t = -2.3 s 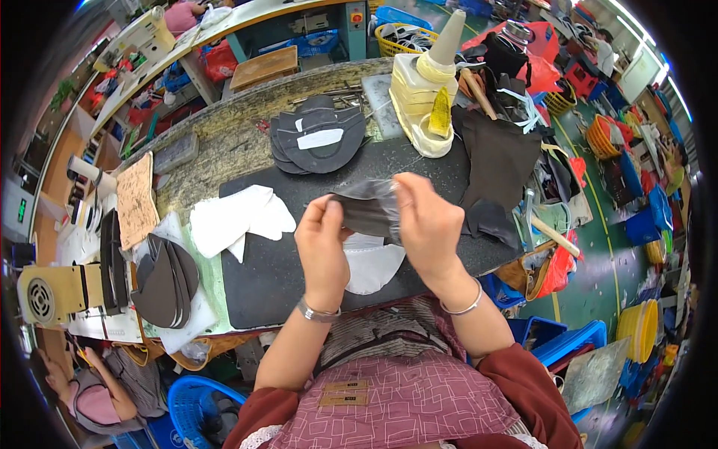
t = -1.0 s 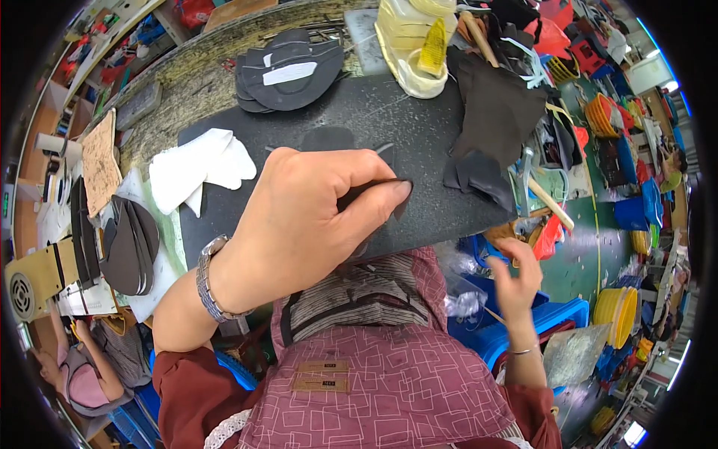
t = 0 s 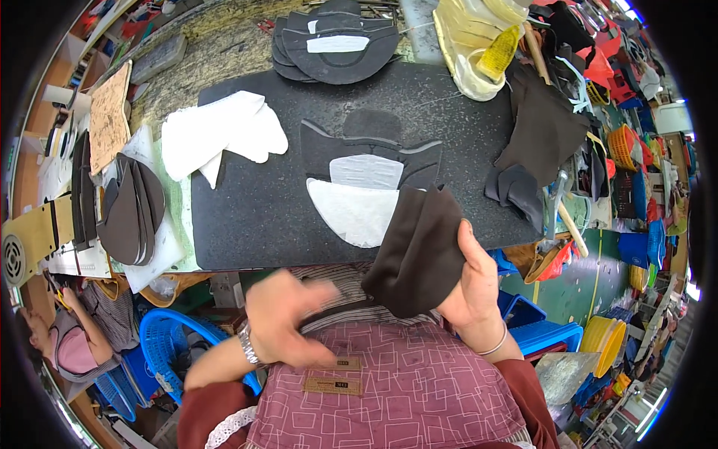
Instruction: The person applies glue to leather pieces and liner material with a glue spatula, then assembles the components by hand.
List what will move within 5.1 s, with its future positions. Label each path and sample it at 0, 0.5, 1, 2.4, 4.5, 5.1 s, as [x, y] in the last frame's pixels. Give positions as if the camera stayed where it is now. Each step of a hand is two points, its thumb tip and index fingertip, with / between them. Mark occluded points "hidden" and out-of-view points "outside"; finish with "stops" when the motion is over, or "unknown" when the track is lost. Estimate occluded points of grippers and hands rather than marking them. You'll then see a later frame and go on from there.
dark brown liner piece: [417, 251] [381, 259] [370, 252] [359, 187] hidden hidden
white half-moon toe stiffener: hidden hidden hidden hidden [363, 207] [382, 212]
left hand: [332, 347]/[339, 300] [318, 257]/[313, 239] [285, 230]/[276, 226] [385, 249]/[397, 188] [342, 188]/[341, 148] [340, 199]/[341, 155]
right hand: [468, 223]/[426, 206] [460, 263]/[446, 246] [456, 251]/[459, 241] [421, 169]/[436, 160] [427, 203]/[423, 202] [412, 208]/[418, 214]

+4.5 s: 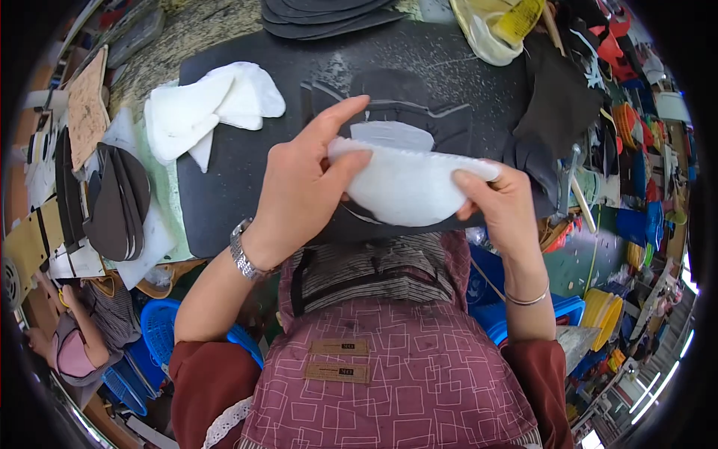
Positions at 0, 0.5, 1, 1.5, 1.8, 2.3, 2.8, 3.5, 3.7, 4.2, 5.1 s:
dark brown liner piece: [558, 99] [558, 99] [558, 99] [578, 93] [461, 151] [468, 209] [454, 235] [427, 174] [435, 183] [445, 231] [398, 167]
white half-moon toe stiffener: [411, 184] [417, 187] [447, 179] [447, 179] [447, 179] [447, 179] [447, 179] [447, 179] [447, 179] [447, 179] hidden
clear plastic backing film: hidden hidden hidden [582, 70] [564, 98] [520, 158] [460, 224] [459, 216] [500, 242] hidden hidden
left hand: [360, 156]/[358, 110] [353, 168]/[355, 119] [396, 266]/[427, 194] [558, 186]/[579, 140] [473, 231]/[490, 210] [454, 286]/[469, 260] [401, 218]/[417, 210] [403, 107]/[390, 107] [432, 108]/[417, 116] [455, 337]/[463, 296] [331, 127]/[323, 139]
right hand: [452, 175]/[446, 173] [430, 178]/[436, 184] [563, 139]/[574, 138] [604, 115]/[598, 115] [489, 209]/[478, 211] [463, 269]/[453, 271] [425, 242]/[428, 255] [486, 254]/[497, 252] [520, 264]/[525, 256] [505, 213]/[459, 195] [461, 167]/[458, 162]

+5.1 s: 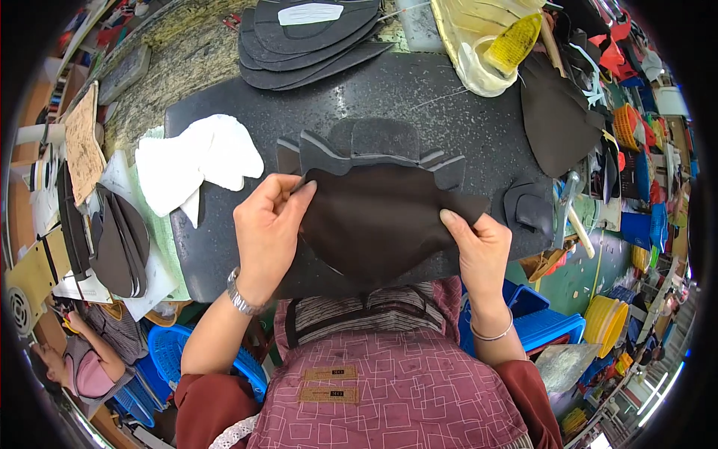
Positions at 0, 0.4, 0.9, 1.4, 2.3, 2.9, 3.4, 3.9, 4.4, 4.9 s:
dark brown liner piece: [376, 222] [373, 210] [369, 204] [457, 168] stops
black leather shoe upper with grey patch: [311, 16] [311, 16] [311, 16] [311, 16] [360, 181] [362, 175] stops
white half-moon toe stiffener: hidden hidden hidden [171, 169] [186, 166] [42, 160] [161, 217] [266, 250] [204, 230] [365, 258]
left hand: [308, 185]/[302, 194] [310, 168]/[291, 186] [396, 244]/[417, 203] [356, 234]/[349, 156] [188, 156]/[186, 159] [37, 195]/[38, 187] [218, 228]/[204, 227] [273, 249]/[262, 226] [152, 194]/[163, 187] [317, 217]/[273, 144]
right hand: [443, 216]/[441, 209] [436, 193]/[437, 191] [433, 182]/[448, 188] [380, 237]/[393, 171] [389, 258]/[368, 246] [200, 185]/[205, 167] [230, 205]/[230, 194] [284, 235]/[283, 218] [447, 340]/[446, 326] [436, 227]/[413, 209]

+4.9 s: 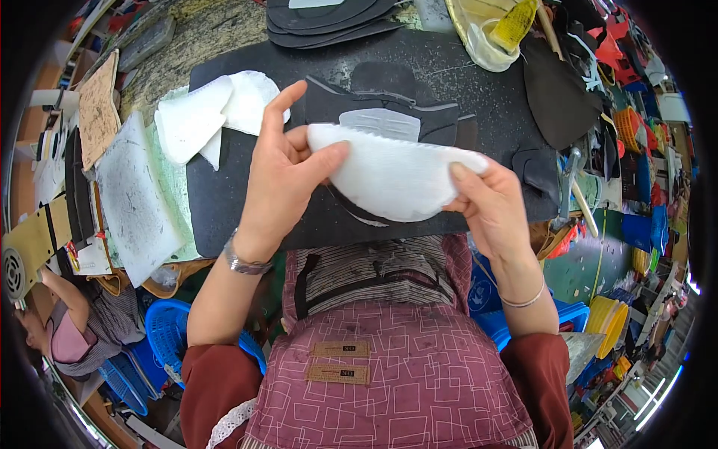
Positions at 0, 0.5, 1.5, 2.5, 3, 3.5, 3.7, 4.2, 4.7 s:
dark brown liner piece: [560, 99] [560, 99] [557, 176] [428, 204] [427, 191] [436, 186] [441, 190] [419, 210] [414, 215]
white half-moon toe stiffener: [395, 175] [386, 174] [378, 170] stops
clear plastic backing film: hidden hidden hidden [439, 188] [448, 151] [449, 147] [463, 161] [446, 175] [439, 178]
left hand: [343, 151]/[302, 92] [345, 158]/[334, 91] [540, 185]/[567, 173] [379, 183]/[391, 170] [403, 125]/[403, 120] [342, 304]/[325, 305] [332, 308]/[336, 305] [321, 270]/[316, 288] [267, 299]/[269, 291]
right hand: [455, 167]/[432, 156] [421, 164]/[423, 169] [579, 216]/[556, 227] [390, 217]/[395, 214] [395, 171]/[397, 174] [409, 174]/[409, 178] [417, 206]/[423, 207] [399, 220]/[405, 222] [390, 226]/[398, 227]

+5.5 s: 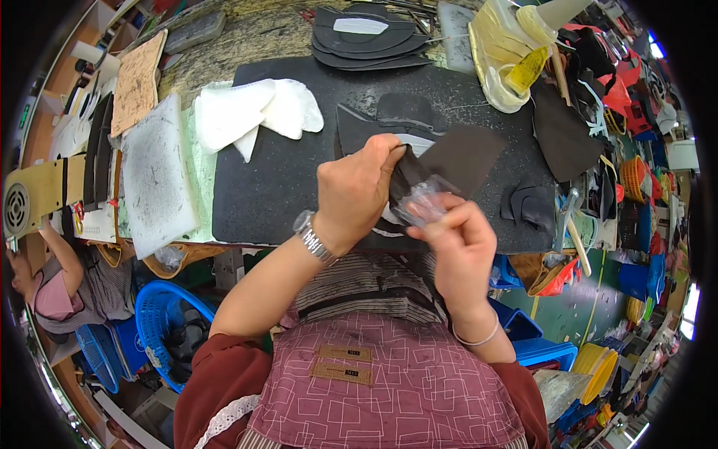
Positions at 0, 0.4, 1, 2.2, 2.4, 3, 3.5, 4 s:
dark brown liner piece: [443, 172] [451, 185] [442, 162] [416, 216] [405, 251] [399, 170] stops
clear plastic backing film: [426, 202] [443, 211] [455, 187] hidden hidden hidden hidden hidden
left hand: [394, 149]/[392, 146] [418, 186]/[417, 169] [398, 97]/[399, 113] [364, 198]/[367, 187] [330, 222]/[327, 211] [344, 137]/[329, 143] [428, 228]/[436, 160] [407, 246]/[427, 169]
right hand: [422, 224]/[430, 224] [446, 195]/[442, 188] [477, 178]/[479, 159] [496, 226]/[472, 204] [484, 246]/[487, 239] [449, 166]/[462, 179] [467, 145]/[480, 133] [530, 73]/[548, 63]

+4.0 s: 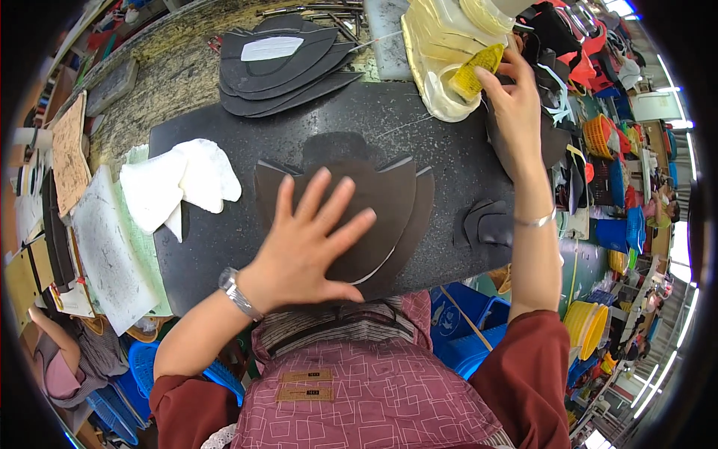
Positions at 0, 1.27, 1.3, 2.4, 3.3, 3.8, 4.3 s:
yellow glue spatula: [477, 71] [446, 129] [433, 129] [467, 97] [477, 60] stops
dark brown liner piece: [420, 213] [420, 213] [420, 213] [327, 283] [329, 278] [320, 261] [320, 261]
dark brown liner piece: [342, 219] [170, 97] [162, 90] [174, 101] stops
black leather shoe upper with grey patch: hidden [356, 162] [356, 162] [325, 235] [328, 229] stops
black leather shoe upper with grey patch: [337, 148] [145, 50] [135, 56] [148, 104] stops
small black tongue lining piece: [492, 227] [492, 227] [492, 227] [492, 227] [495, 218] [331, 275] [337, 287]
left hand: [354, 298]/[363, 215] [175, 179]/[174, 128] [168, 159]/[176, 105] [322, 340]/[329, 327] [330, 339]/[331, 312] [301, 268]/[263, 217] [292, 286]/[296, 269]
right hand: [479, 73]/[501, 55] [437, 118]/[443, 121] [415, 125]/[426, 125] [467, 86]/[466, 88] [501, 232]/[509, 218] [354, 267]/[359, 221] [361, 272]/[364, 246]

